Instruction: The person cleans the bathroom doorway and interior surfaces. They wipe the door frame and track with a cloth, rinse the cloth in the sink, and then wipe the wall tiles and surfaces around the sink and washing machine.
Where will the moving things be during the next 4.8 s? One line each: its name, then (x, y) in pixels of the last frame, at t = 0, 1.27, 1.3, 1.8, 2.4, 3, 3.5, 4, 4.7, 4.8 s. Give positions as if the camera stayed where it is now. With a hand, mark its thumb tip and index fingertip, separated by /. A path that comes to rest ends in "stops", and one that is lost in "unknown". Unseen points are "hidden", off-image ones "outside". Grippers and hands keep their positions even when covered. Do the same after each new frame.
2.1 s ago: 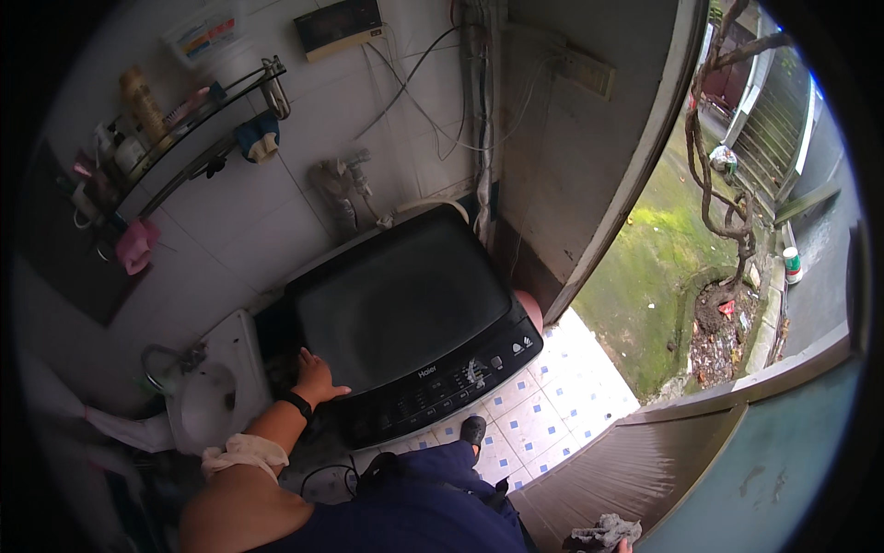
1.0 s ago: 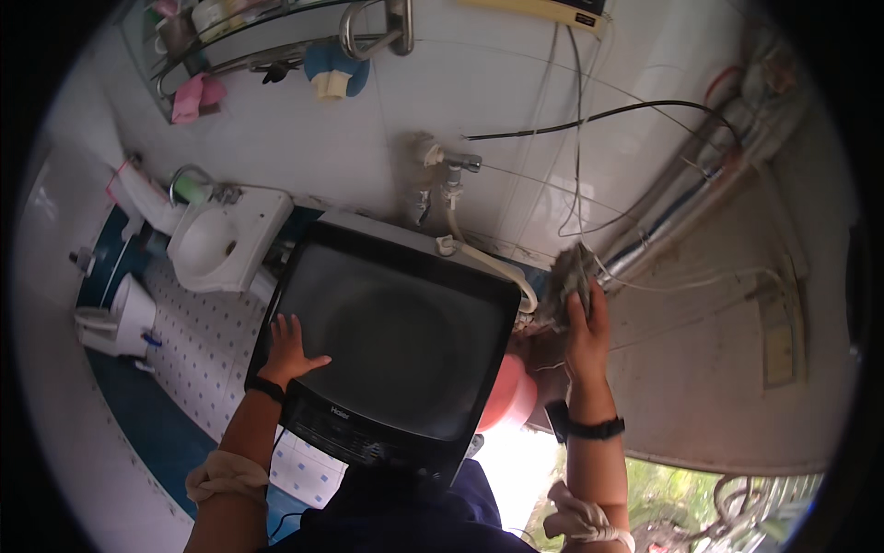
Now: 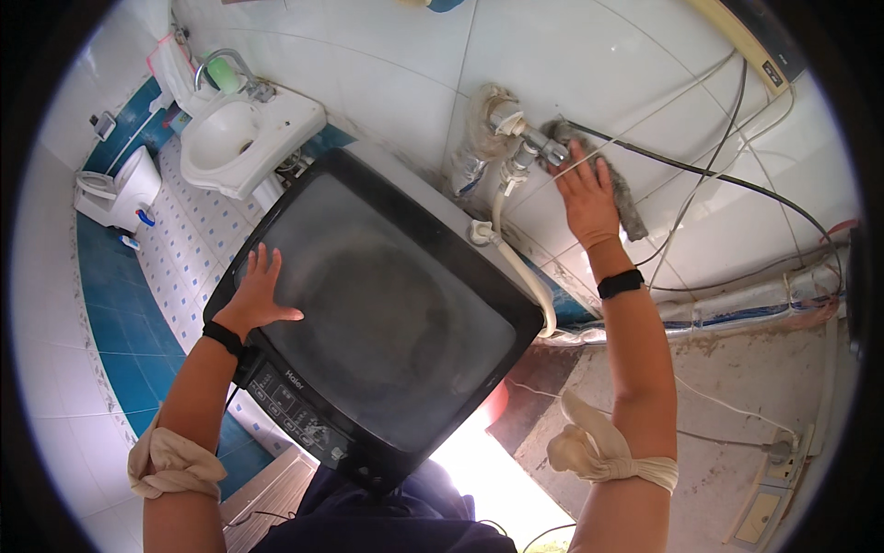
gray cleaning cloth: (598, 174) (539, 203) (532, 203) (538, 202) (699, 221) (571, 298) (541, 221) (558, 274) (616, 284) (601, 296)
right hand: (572, 188)/(557, 160) (507, 203)/(499, 186) (505, 203)/(497, 185) (514, 183)/(514, 166) (658, 215)/(687, 199) (556, 290)/(548, 274) (514, 222)/(500, 204) (534, 275)/(527, 256) (596, 270)/(631, 282) (578, 280)/(609, 287)

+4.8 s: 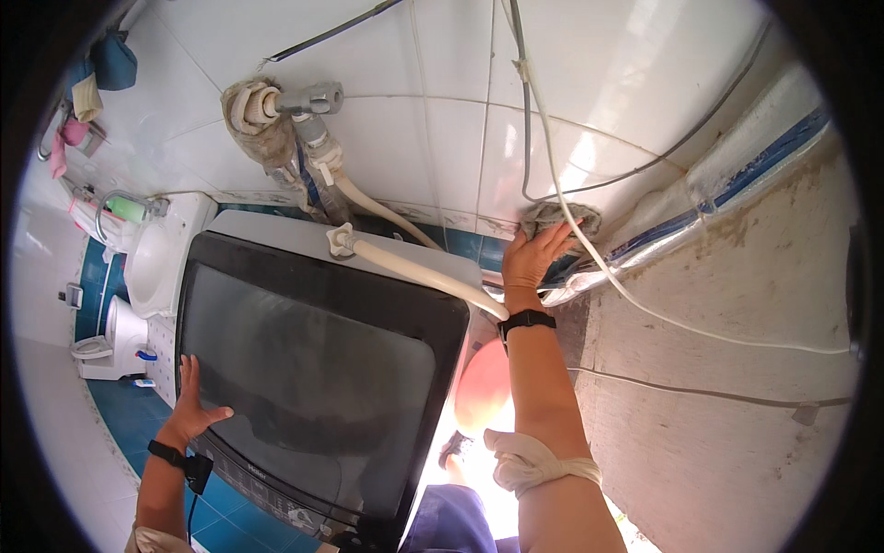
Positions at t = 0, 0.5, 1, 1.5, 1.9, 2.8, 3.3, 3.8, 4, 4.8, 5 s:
gray cleaning cloth: (561, 225) (595, 80) (522, 228) (587, 375) hidden hidden hidden hidden hidden hidden hidden
right hand: (523, 221)/(565, 210) (516, 90)/(544, 32) (512, 247)/(500, 222) (607, 369)/(644, 328) unknown

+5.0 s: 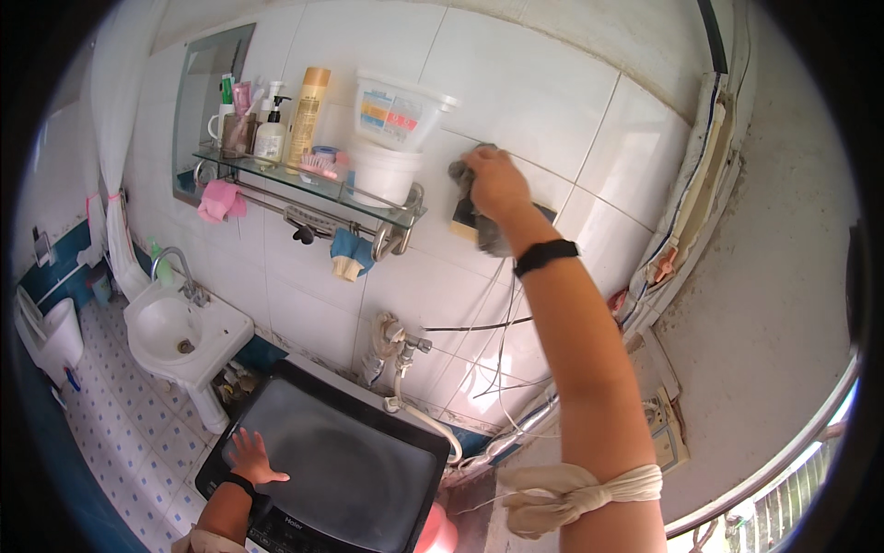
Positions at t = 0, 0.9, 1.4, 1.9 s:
gray cleaning cloth: (479, 191) (587, 194) (475, 163) (582, 194)
right hand: (482, 176)/(470, 159) (589, 200)/(582, 185) (476, 176)/(468, 169) (594, 179)/(579, 154)

